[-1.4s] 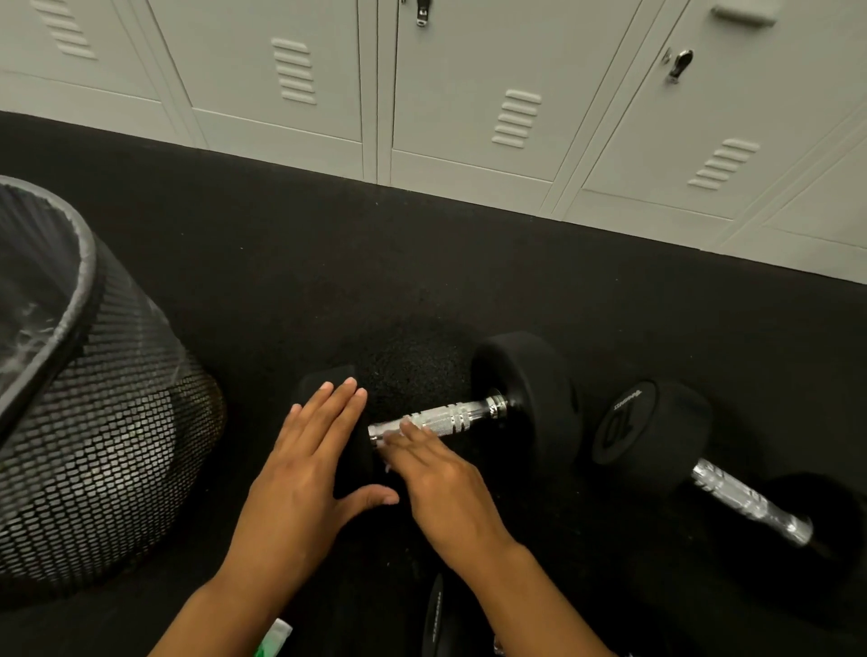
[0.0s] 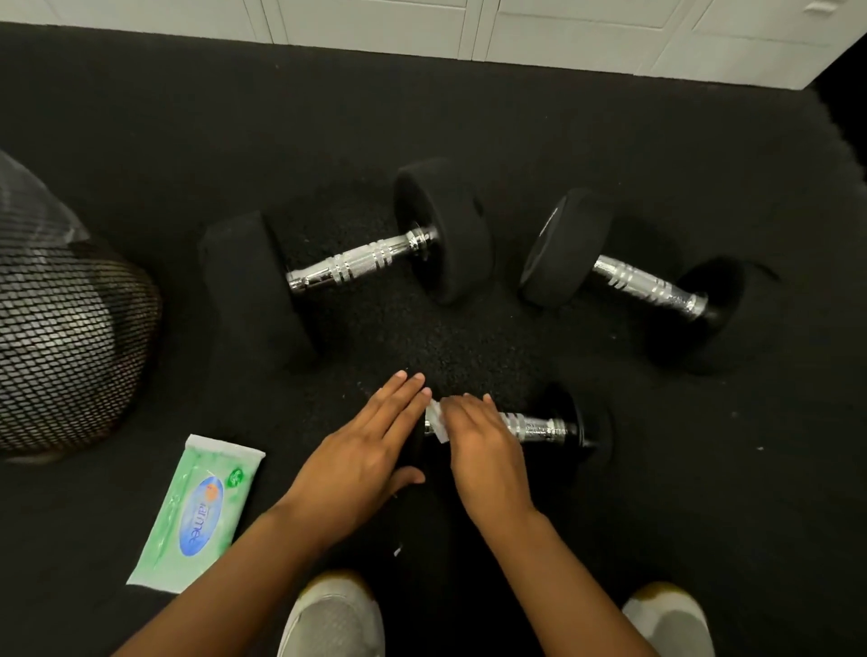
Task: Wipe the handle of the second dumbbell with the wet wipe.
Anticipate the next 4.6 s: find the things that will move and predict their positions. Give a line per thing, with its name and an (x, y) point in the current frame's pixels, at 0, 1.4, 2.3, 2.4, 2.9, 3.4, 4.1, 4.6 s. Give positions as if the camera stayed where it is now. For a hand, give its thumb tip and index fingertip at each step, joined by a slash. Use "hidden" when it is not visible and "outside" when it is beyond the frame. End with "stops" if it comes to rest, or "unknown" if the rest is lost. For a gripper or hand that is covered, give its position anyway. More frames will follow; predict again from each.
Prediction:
right hand: (450, 433)/(445, 402) (454, 433)/(452, 407) (460, 448)/(445, 411) (457, 437)/(447, 406) (446, 441)/(433, 411) (455, 437)/(441, 407) (457, 437)/(445, 408) (440, 413)/(434, 415)

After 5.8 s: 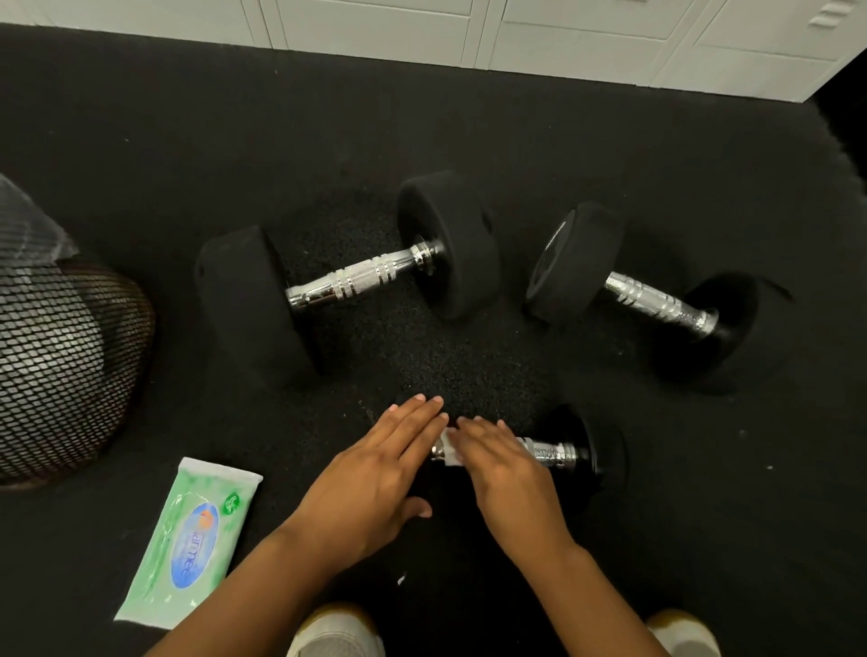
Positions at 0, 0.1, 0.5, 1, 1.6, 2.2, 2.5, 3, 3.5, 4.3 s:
white wet wipe: (451, 447) (444, 445) (450, 447) (467, 444) (489, 437) (469, 450) (461, 445) (467, 453) (507, 461) (515, 456)
left hand: (424, 517)/(441, 413) (423, 514)/(439, 410) (423, 517)/(441, 413) (421, 520)/(442, 416) (422, 517)/(443, 412) (422, 520)/(443, 412) (423, 518)/(443, 412) (427, 518)/(445, 413) (494, 497)/(503, 442) (511, 460)/(512, 444)
right hand: (466, 456)/(450, 432) (453, 462)/(443, 429) (469, 462)/(454, 434) (483, 458)/(470, 436) (492, 446)/(483, 427) (487, 467)/(472, 439) (476, 458)/(464, 432) (481, 471)/(467, 444) (561, 456)/(559, 425) (578, 448)/(583, 408)

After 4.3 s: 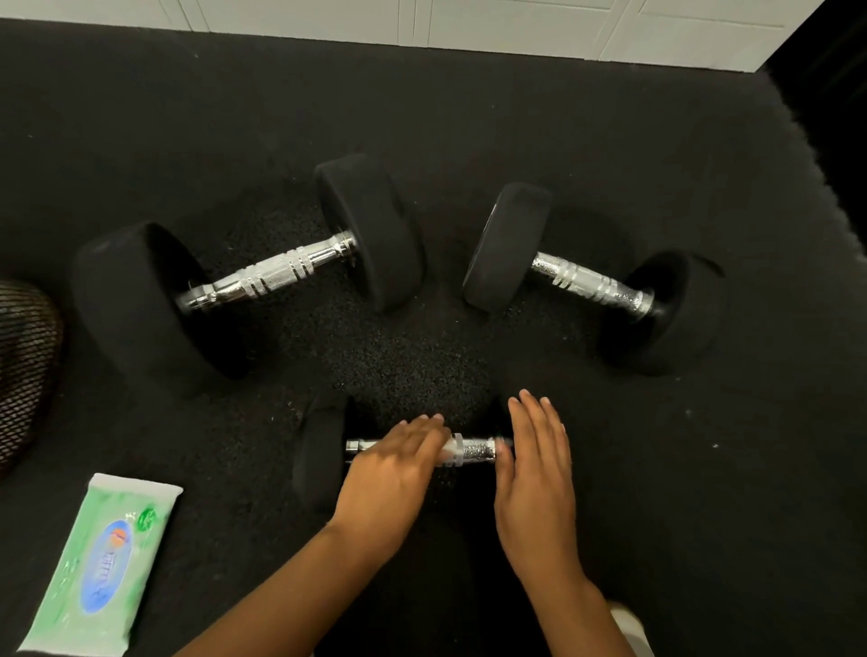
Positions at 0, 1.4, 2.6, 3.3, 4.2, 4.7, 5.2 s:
white wet wipe: (446, 451) (465, 436) (468, 443) (480, 440) (489, 446) (490, 455) (495, 454)
left hand: (442, 456)/(444, 439) (466, 434)/(466, 425) (470, 442)/(467, 430) (472, 425)/(485, 414) (469, 464)/(486, 441) (476, 466)/(492, 444) (489, 459)/(497, 437)

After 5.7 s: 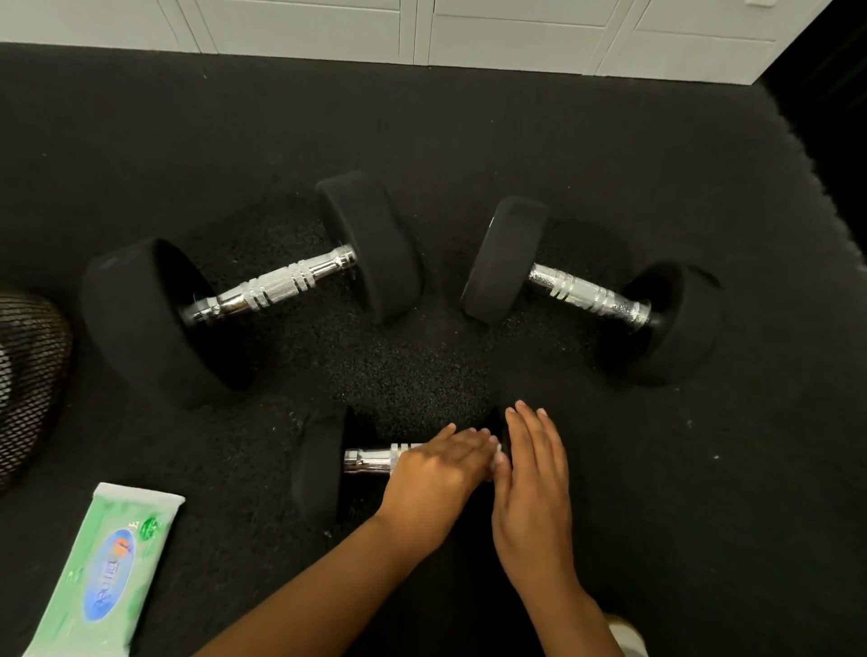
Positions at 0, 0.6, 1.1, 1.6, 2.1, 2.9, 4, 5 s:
left hand: (487, 465)/(497, 448) (473, 485)/(497, 461) (480, 474)/(495, 456) (481, 474)/(491, 448) (476, 476)/(489, 453) (486, 432)/(470, 441) (483, 474)/(493, 454) (468, 485)/(481, 454)

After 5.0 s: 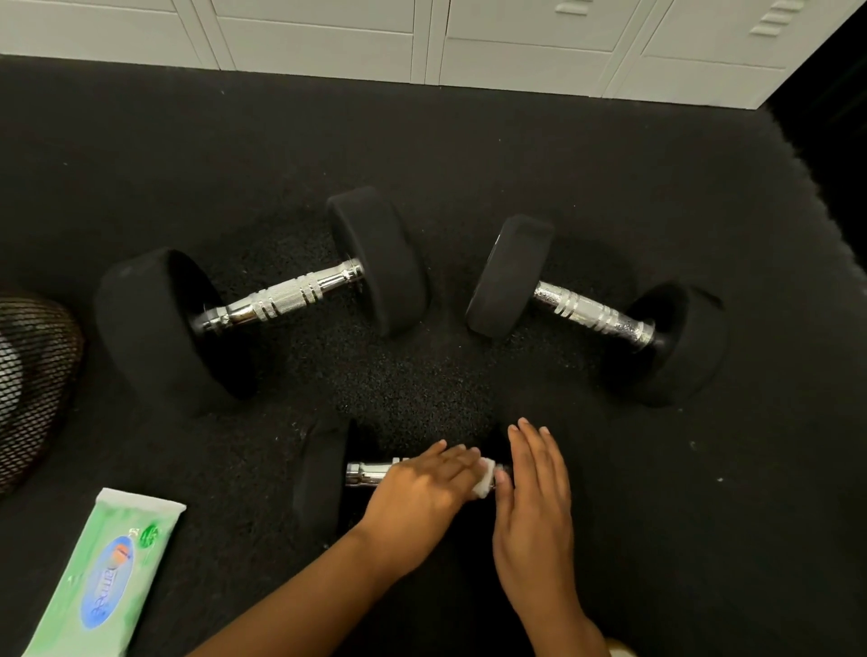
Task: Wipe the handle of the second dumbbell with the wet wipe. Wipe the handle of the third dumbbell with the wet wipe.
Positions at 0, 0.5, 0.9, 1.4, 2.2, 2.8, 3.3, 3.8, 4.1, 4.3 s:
white wet wipe: (482, 477) (430, 475) (441, 467) (446, 469) (417, 480) (359, 474) (360, 472) (357, 476) (401, 479) (487, 426)
left hand: (469, 501)/(483, 470) (437, 485)/(427, 442) (373, 519)/(381, 441) (356, 533)/(356, 432) (358, 534)/(357, 430) (354, 542)/(360, 431) (351, 550)/(360, 435) (350, 568)/(364, 444) (383, 515)/(379, 429) (437, 477)/(435, 392)
right hand: (504, 467)/(512, 423) (437, 494)/(435, 468) (447, 505)/(446, 477) (461, 526)/(460, 459) (436, 499)/(426, 464) (372, 490)/(366, 458) (359, 477)/(356, 452) (358, 486)/(348, 472) (405, 475)/(383, 451) (491, 414)/(470, 409)

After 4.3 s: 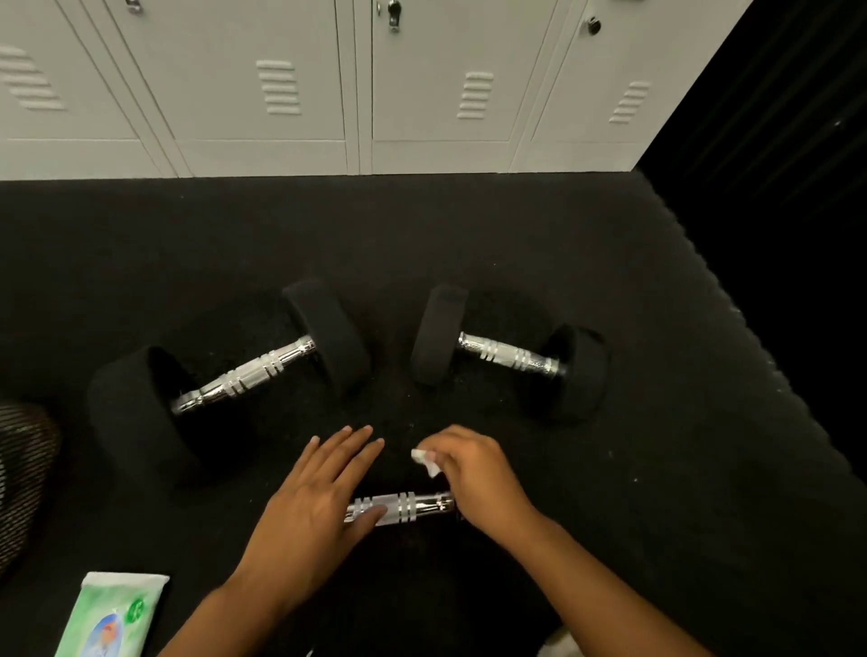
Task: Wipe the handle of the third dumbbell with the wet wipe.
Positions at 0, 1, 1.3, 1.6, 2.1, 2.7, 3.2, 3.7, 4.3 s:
white wet wipe: (427, 461) (473, 341) (473, 339) (465, 338) stops
left hand: (386, 507)/(381, 439) (469, 361)/(477, 278) (463, 367)/(476, 283) (461, 366)/(476, 283) (458, 368)/(475, 285) (471, 349)/(476, 290) stops
right hand: (429, 451)/(413, 449) (479, 361)/(475, 343) (477, 348)/(472, 329) (472, 341)/(467, 341) (472, 331)/(467, 336) (469, 336)/(467, 341) (473, 353)/(467, 338) (467, 350)/(466, 332) (468, 351)/(466, 341)

